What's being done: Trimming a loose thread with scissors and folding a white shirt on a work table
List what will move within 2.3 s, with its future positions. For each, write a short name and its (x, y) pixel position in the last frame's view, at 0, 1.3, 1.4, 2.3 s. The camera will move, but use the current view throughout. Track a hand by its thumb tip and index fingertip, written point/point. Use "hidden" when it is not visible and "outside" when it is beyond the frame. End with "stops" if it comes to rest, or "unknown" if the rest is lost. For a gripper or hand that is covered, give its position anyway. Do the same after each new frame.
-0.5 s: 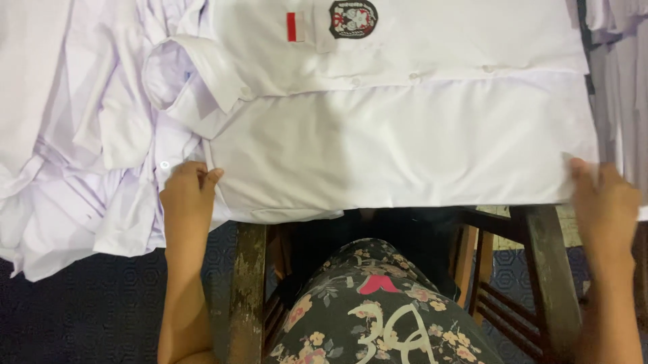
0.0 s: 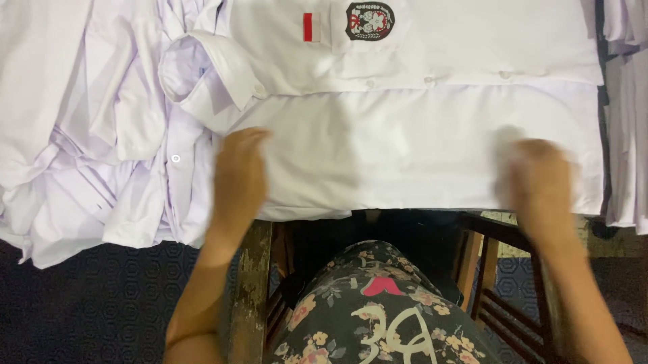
left hand: (256, 154)/(263, 133) (314, 5)/outside (288, 2)/outside (229, 163)/(220, 161)
right hand: (516, 156)/(514, 158) (396, 8)/outside (431, 5)/outside outside

